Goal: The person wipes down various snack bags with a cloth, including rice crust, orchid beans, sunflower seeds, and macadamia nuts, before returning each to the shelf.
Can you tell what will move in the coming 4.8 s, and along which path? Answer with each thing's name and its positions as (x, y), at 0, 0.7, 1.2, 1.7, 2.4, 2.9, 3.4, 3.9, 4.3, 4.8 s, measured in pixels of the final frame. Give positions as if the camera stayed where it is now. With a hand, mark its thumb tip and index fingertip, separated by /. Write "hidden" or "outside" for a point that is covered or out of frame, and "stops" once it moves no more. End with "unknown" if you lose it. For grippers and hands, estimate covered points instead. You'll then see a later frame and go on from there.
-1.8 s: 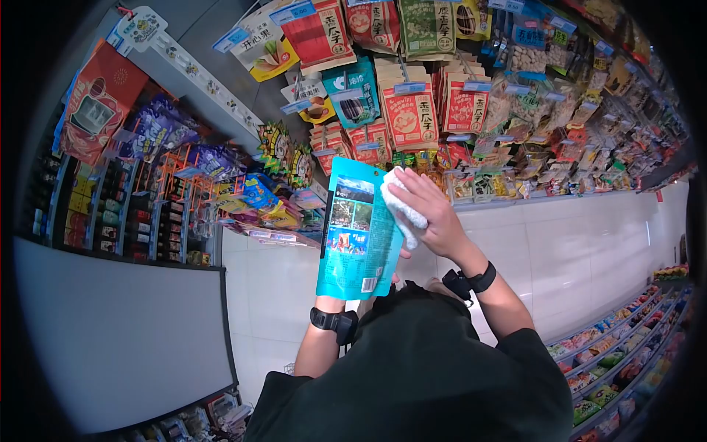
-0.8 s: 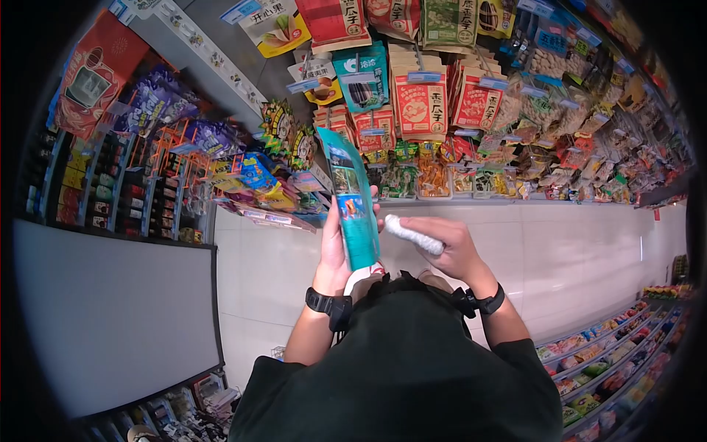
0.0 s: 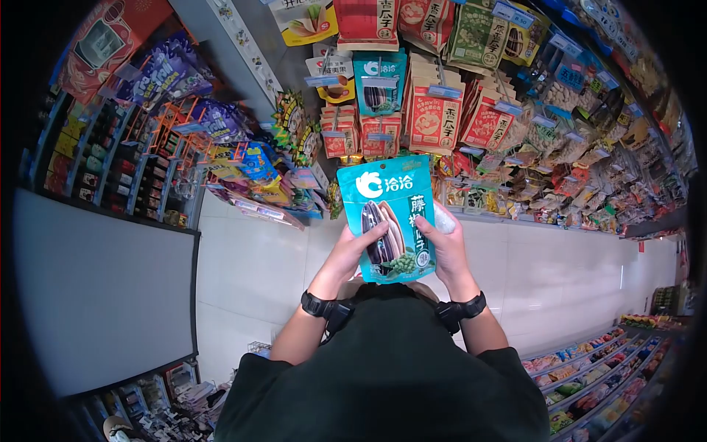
teal sunflower seed bag: (390, 220) (349, 201) (357, 189) (387, 141) (385, 114) (379, 94) (381, 86) stops
white cloth: (443, 219) (357, 209) (393, 215) (406, 158) (405, 122) (407, 103) (412, 111) (445, 145) (438, 150) (429, 156)
left hand: (380, 221)/(383, 210) (332, 195)/(348, 195) (336, 185)/(350, 189) (359, 136)/(344, 118) (367, 89)/(360, 81) (366, 90)/(361, 82) (383, 112)/(379, 112) (413, 123)/(410, 112) (410, 126)/(400, 115) (411, 132)/(414, 124)
right hand: (419, 218)/(419, 199) (370, 229)/(349, 205) (387, 199)/(389, 191) (405, 138)/(404, 143) (402, 104)/(405, 113) (395, 94)/(398, 101) (414, 103)/(418, 95) (452, 131)/(459, 128) (442, 132)/(452, 126) (433, 137)/(442, 134)

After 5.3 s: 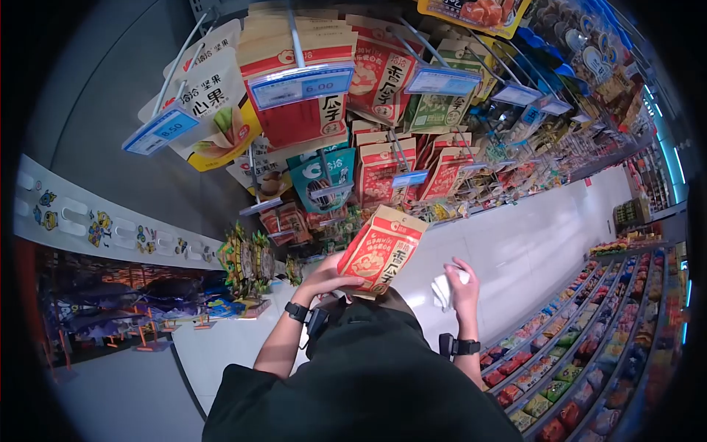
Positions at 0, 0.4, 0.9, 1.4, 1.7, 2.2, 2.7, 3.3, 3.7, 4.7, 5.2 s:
white cloth: (446, 287) (479, 246) (483, 267) (517, 273) (506, 307) (491, 271) (510, 312) (511, 285) (457, 337) (474, 308) (489, 283)
red and tan sunflower seed bag: (382, 252) (312, 279) (435, 272) (480, 278) (468, 278) (422, 293) (436, 294) (463, 304) (408, 325) (428, 313) (426, 312)
left hand: (362, 283)/(363, 254) (320, 320)/(303, 293) (447, 311)/(430, 292) (490, 314)/(476, 297) (473, 314)/(463, 298) (430, 339)/(413, 317) (450, 314)/(418, 298) (435, 324)/(446, 292) (433, 340)/(456, 309) (427, 341)/(456, 317) (418, 343)/(452, 320)
right hand: (453, 271)/(456, 262) (479, 243)/(493, 226) (474, 288)/(472, 272) (508, 287)/(516, 268) (505, 318)/(503, 308) (491, 277)/(489, 261) (504, 333)/(503, 303) (494, 298)/(506, 261) (461, 351)/(454, 354) (467, 327)/(471, 318) (480, 309)/(481, 298)

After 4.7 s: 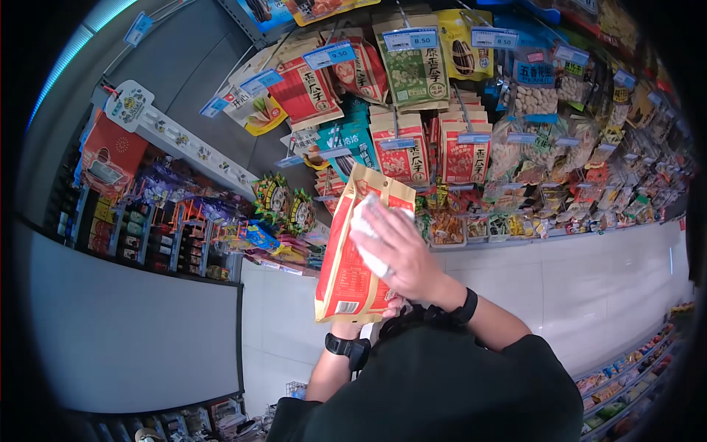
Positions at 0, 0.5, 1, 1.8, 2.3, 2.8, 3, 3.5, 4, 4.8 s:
white cloth: (372, 234) (395, 214) (388, 280) (464, 252) (479, 254) (476, 226) (472, 204) (457, 184) (445, 175) (436, 159)
red and tan sunflower seed bag: (362, 249) (370, 254) (358, 256) (408, 234) (433, 262) (440, 223) (439, 203) (427, 187) (414, 179) (407, 158)
left hand: (342, 266)/(389, 263) (344, 273)/(391, 270) (342, 280)/(387, 278) (386, 251)/(381, 242) (429, 270)/(415, 251) (424, 223)/(405, 203) (407, 186)/(397, 171) (376, 156)/(374, 145) (385, 159)/(387, 150) (398, 163)/(396, 146)
right hand: (372, 260)/(352, 233) (394, 248)/(371, 219) (387, 303)/(365, 289) (456, 248)/(444, 223) (455, 272)/(451, 240) (446, 237)/(457, 210) (445, 215)/(456, 193) (430, 194)/(445, 176) (420, 187)/(430, 167) (416, 169)/(424, 149)

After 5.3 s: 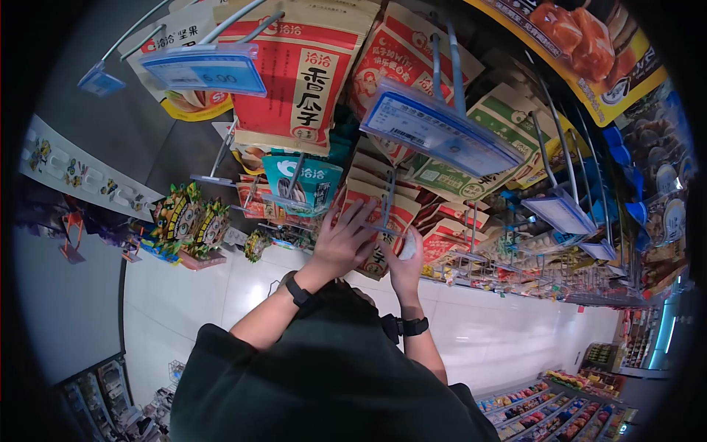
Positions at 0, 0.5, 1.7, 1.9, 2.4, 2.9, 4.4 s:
white cloth: (408, 246) (421, 265) (409, 327) (418, 329) (437, 308) (449, 289) (500, 306)
red and tan sunflower seed bag: (447, 243) (447, 243) (447, 243) (447, 243) (447, 243) (447, 243) (457, 319)
left hand: (371, 244)/(371, 231) (370, 248)/(377, 231) (414, 331)/(415, 312) (419, 333)/(423, 316) (430, 306)/(427, 296) (433, 275)/(421, 247) (444, 333)/(437, 315)
right hand: (383, 245)/(405, 226) (421, 265)/(433, 251) (415, 337)/(441, 313) (411, 338)/(433, 313) (438, 312)/(447, 299) (457, 290)/(456, 282) (501, 311)/(505, 304)

